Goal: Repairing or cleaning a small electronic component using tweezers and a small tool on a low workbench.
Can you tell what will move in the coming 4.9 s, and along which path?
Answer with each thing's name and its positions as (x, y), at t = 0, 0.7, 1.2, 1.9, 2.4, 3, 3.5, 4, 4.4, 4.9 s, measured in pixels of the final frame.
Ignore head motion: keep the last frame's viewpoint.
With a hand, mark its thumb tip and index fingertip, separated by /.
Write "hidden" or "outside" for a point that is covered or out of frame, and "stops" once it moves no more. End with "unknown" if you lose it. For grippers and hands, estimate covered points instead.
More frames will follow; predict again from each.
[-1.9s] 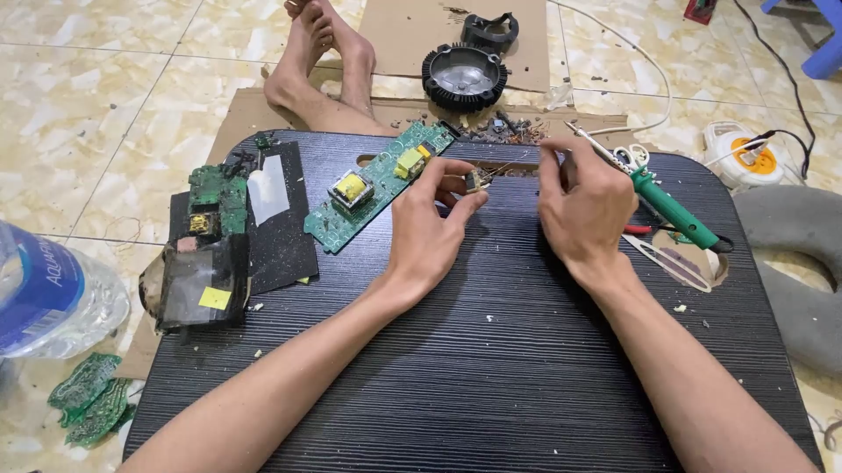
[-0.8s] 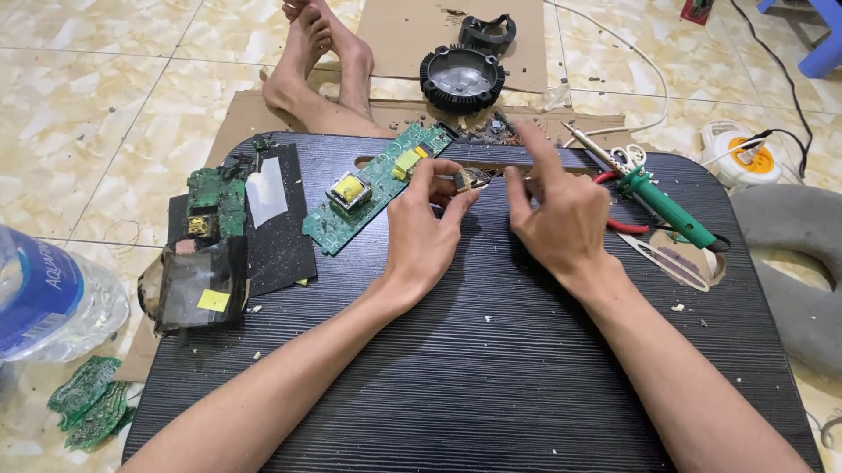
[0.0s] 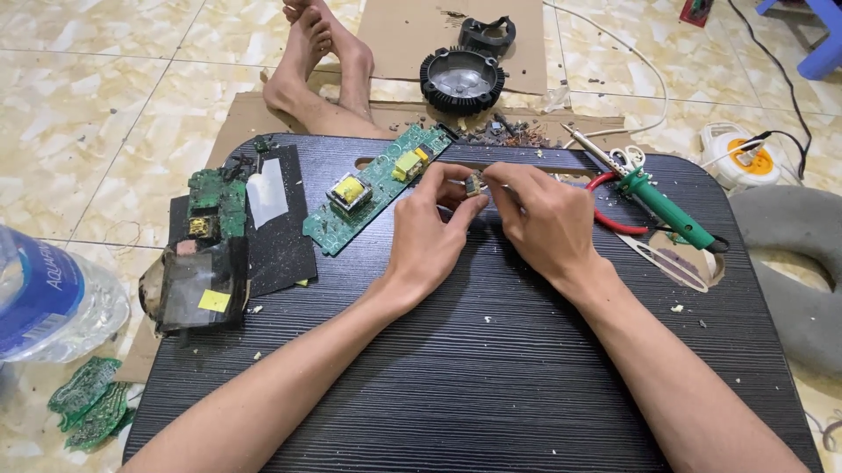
small copper coil component: (472, 185) (471, 183) (460, 171) (464, 174) (473, 179) (476, 181) (479, 177) (473, 177) (465, 177) (464, 172)
metal tweezers: (513, 197) (519, 196) (555, 172) (537, 178) (520, 216) (506, 202) (512, 206) (513, 203) (518, 203) (542, 180)
left hand: (482, 200)/(472, 176) (481, 198)/(467, 175) (465, 175)/(462, 162) (471, 186)/(462, 159) (481, 190)/(476, 168) (480, 192)/(479, 175) (489, 184)/(485, 161) (482, 188)/(474, 165) (474, 190)/(464, 164) (473, 188)/(462, 166)
right hand: (492, 178)/(482, 176) (496, 178)/(487, 173) (549, 162)/(543, 140) (523, 167)/(533, 117) (491, 191)/(487, 184) (490, 193)/(480, 171) (491, 193)/(490, 186) (494, 185)/(491, 185) (489, 186)/(482, 183) (610, 122)/(537, 178)

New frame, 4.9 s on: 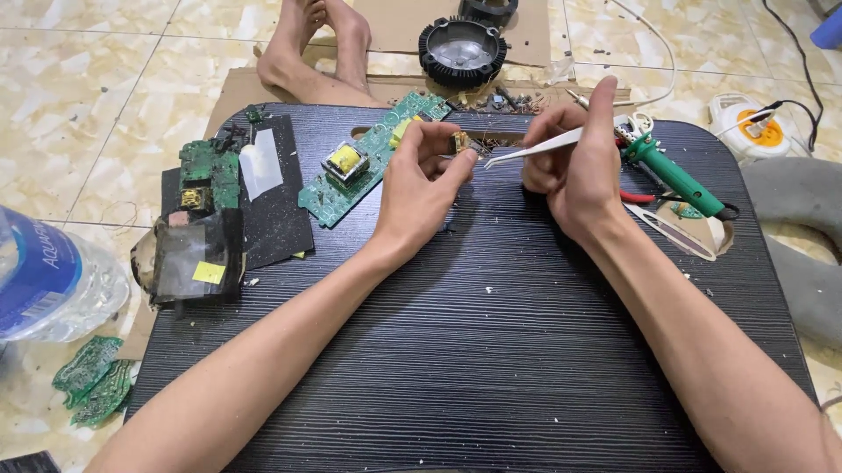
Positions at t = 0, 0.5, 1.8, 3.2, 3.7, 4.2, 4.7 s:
small copper coil component: (460, 141) (462, 143) (469, 148) (470, 146) (468, 139) (455, 139) (478, 151)
metal tweezers: (542, 146) (541, 140) (540, 135) (541, 138) (547, 132) (557, 154) (549, 137)
left hand: (470, 157)/(458, 135) (471, 157)/(461, 129) (476, 162)/(467, 134) (479, 160)/(469, 135) (480, 151)/(468, 134) (468, 146)/(456, 129) (489, 162)/(475, 145)
right hand: (615, 79)/(537, 144) (507, 146)/(514, 129) (523, 130)/(525, 122) (516, 136)/(517, 126) (533, 122)/(531, 118) (544, 107)/(536, 149) (501, 152)/(489, 125)

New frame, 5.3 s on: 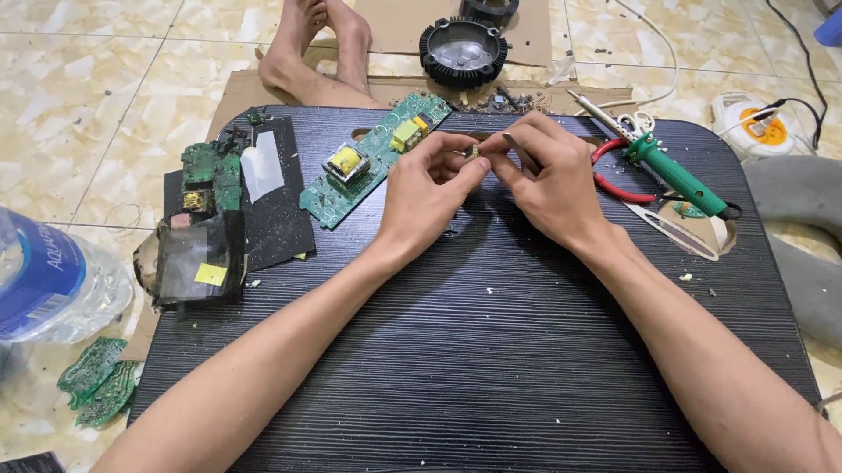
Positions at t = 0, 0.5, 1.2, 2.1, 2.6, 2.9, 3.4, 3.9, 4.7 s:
metal tweezers: (522, 154) (514, 163) (515, 159) (514, 161) (532, 146) (519, 158) (537, 138) (543, 137) (549, 133)
right hand: (488, 153)/(483, 146) (492, 157)/(483, 153) (490, 152)/(485, 145) (493, 157)/(487, 151) (508, 141)/(504, 133) (490, 149)/(488, 141) (515, 130)/(516, 124) (521, 127)/(521, 123) (530, 119)/(528, 118)

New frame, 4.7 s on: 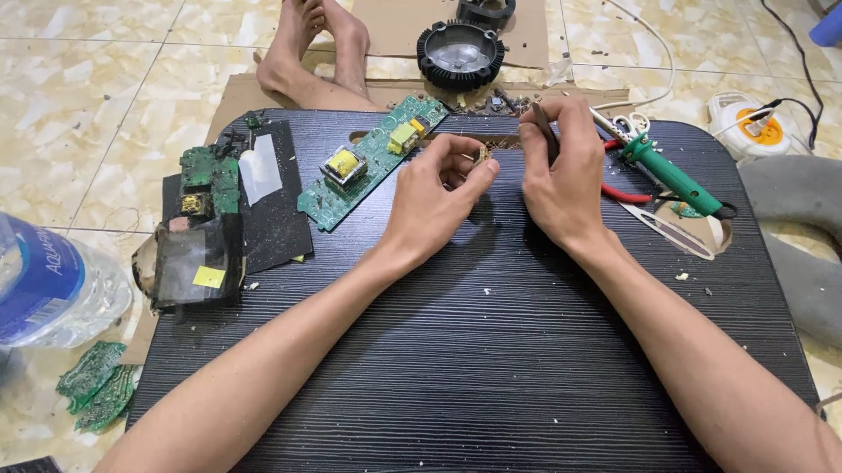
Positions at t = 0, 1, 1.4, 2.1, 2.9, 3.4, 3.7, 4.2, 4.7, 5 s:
metal tweezers: (546, 134) (537, 142) (539, 155) (514, 155) (517, 167) (569, 142) (523, 162) (504, 172) (581, 128) (596, 129)
left hand: (493, 166)/(480, 151) (489, 168)/(491, 138) (482, 165)/(488, 134) (486, 166)/(474, 141) (482, 165)/(471, 146) (478, 164)/(465, 147) (484, 166)/(472, 148) (485, 167)/(471, 146) (487, 167)/(480, 145) (491, 170)/(481, 147)
right hand: (526, 120)/(524, 119) (509, 131)/(512, 123) (508, 136)/(510, 114) (490, 145)/(488, 143) (488, 147)/(479, 143) (552, 123)/(566, 87) (494, 141)/(489, 140) (491, 155)/(475, 140) (568, 107)/(563, 103) (580, 110)/(577, 103)

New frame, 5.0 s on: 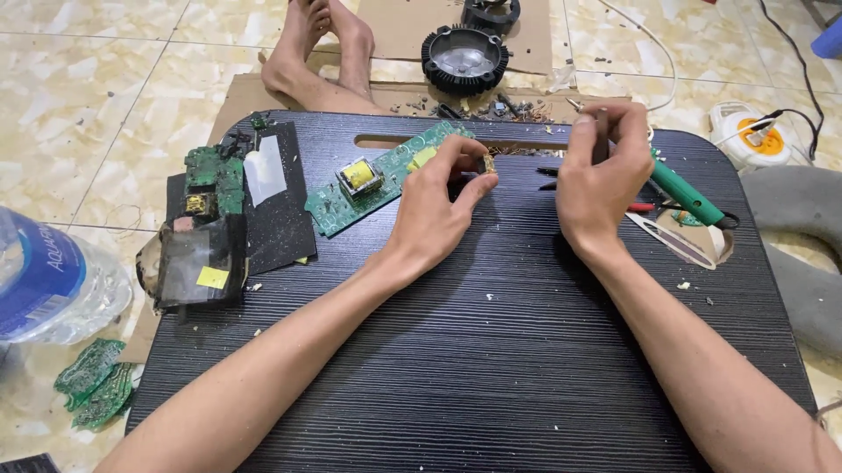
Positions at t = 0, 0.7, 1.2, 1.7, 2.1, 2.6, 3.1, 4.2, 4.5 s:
metal tweezers: (601, 137) (513, 170) (516, 170) (506, 171) (529, 161) (583, 138) (523, 175) (561, 158) (528, 187)
right hand: (586, 117)/(583, 110) (497, 181)/(490, 151) (503, 173)/(494, 150) (511, 181)/(483, 157) (506, 156)/(491, 153) (561, 117)/(548, 115) (506, 144)/(495, 141) (543, 138)/(546, 99) (497, 155)/(487, 132)

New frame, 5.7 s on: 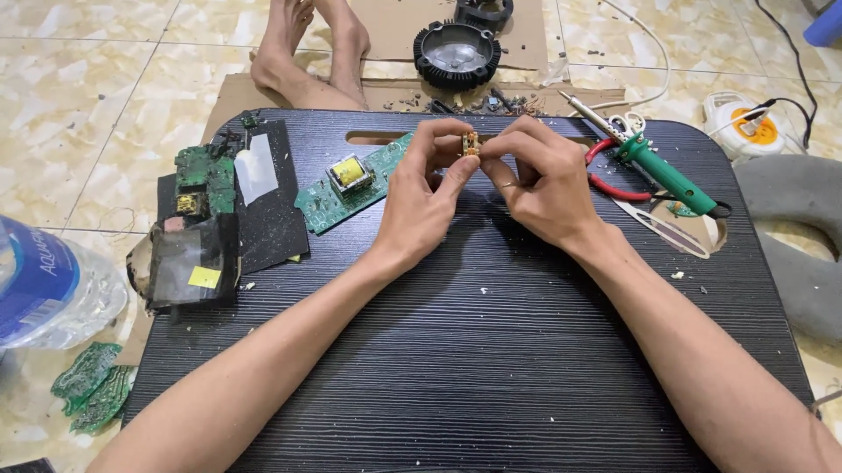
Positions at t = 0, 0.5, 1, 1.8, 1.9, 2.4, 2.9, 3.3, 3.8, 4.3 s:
small copper coil component: (471, 145) (470, 141) (470, 143) (451, 139) (451, 141) (453, 144) (453, 145) (453, 147) (457, 149) (470, 151)
metal tweezers: (518, 183) hidden hidden (545, 173) (565, 164) (529, 134) (531, 142) (526, 146) (527, 143) (536, 140)
left hand: (475, 156)/(473, 129) (477, 155)/(471, 124) (478, 158)/(473, 126) (458, 152)/(448, 124) (457, 155)/(448, 126) (456, 162)/(455, 126) (450, 161)/(455, 126) (451, 161)/(459, 127) (452, 163)/(463, 129) (464, 166)/(475, 130)
right hand: (483, 154)/(475, 157) (483, 153)/(479, 152) (483, 151)/(480, 149) (501, 128)/(499, 132) (544, 108)/(512, 135) (598, 83)/(531, 126) (527, 110)/(506, 134) (513, 112)/(500, 136) (526, 98)/(503, 141) (546, 93)/(518, 141)

